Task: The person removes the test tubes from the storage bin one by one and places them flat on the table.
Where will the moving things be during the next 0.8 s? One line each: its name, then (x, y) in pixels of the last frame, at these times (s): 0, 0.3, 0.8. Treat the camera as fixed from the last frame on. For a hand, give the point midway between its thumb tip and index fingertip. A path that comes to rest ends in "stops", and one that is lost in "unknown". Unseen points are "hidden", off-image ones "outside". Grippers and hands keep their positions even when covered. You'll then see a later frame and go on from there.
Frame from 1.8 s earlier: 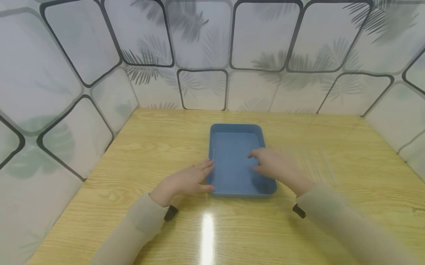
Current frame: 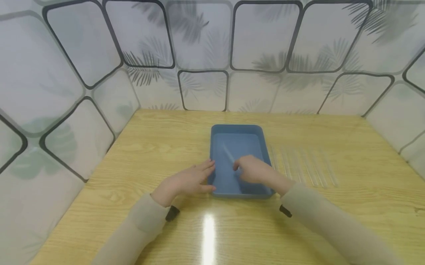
clear test tube: (230, 156) (248, 147) hidden
right hand: (238, 173) (256, 166) (301, 164)

